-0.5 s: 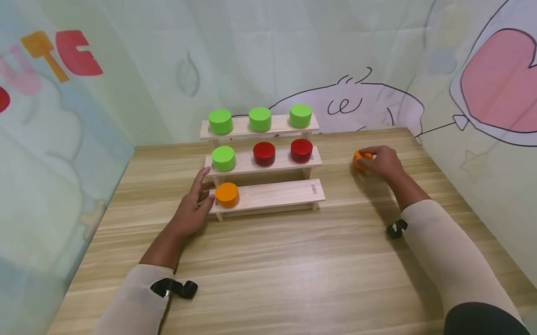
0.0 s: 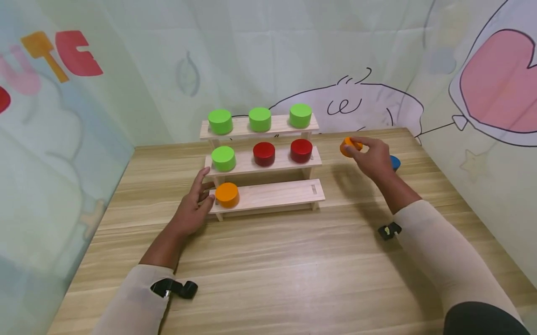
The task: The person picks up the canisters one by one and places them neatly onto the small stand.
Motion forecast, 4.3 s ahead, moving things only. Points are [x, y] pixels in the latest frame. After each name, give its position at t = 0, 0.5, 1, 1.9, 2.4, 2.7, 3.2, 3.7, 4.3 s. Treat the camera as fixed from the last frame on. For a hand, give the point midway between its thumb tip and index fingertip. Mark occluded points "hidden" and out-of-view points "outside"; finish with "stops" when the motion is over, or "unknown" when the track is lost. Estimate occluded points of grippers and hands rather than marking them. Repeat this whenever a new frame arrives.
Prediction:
orange round canister: [351, 147] [344, 131] [317, 136] [279, 153] [275, 165] [271, 174] [267, 186] [267, 191] [267, 191]
right hand: [336, 142] [332, 126] [307, 132] [269, 153] [261, 165] [258, 174] [253, 187] [254, 192] [255, 193]

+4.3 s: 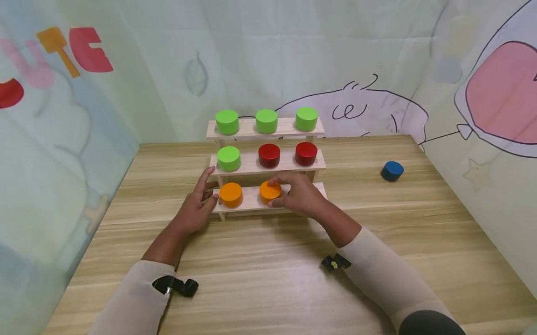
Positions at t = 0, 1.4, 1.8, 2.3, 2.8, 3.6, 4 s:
right hand: [259, 194] [300, 180] [320, 163] [356, 145] [371, 157] [377, 169] [376, 166]

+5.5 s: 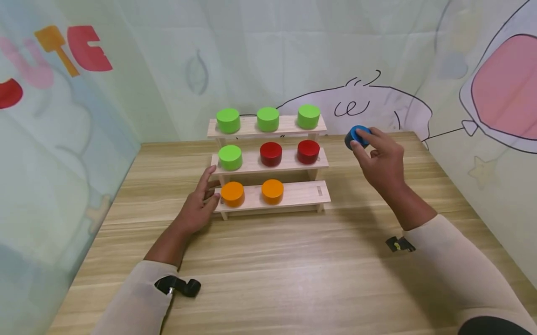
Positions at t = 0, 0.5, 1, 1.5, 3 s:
blue round canister: [357, 138] [338, 151] [317, 171] [311, 182] [308, 187]
right hand: [343, 136] [327, 153] [308, 173] [300, 182] [301, 186]

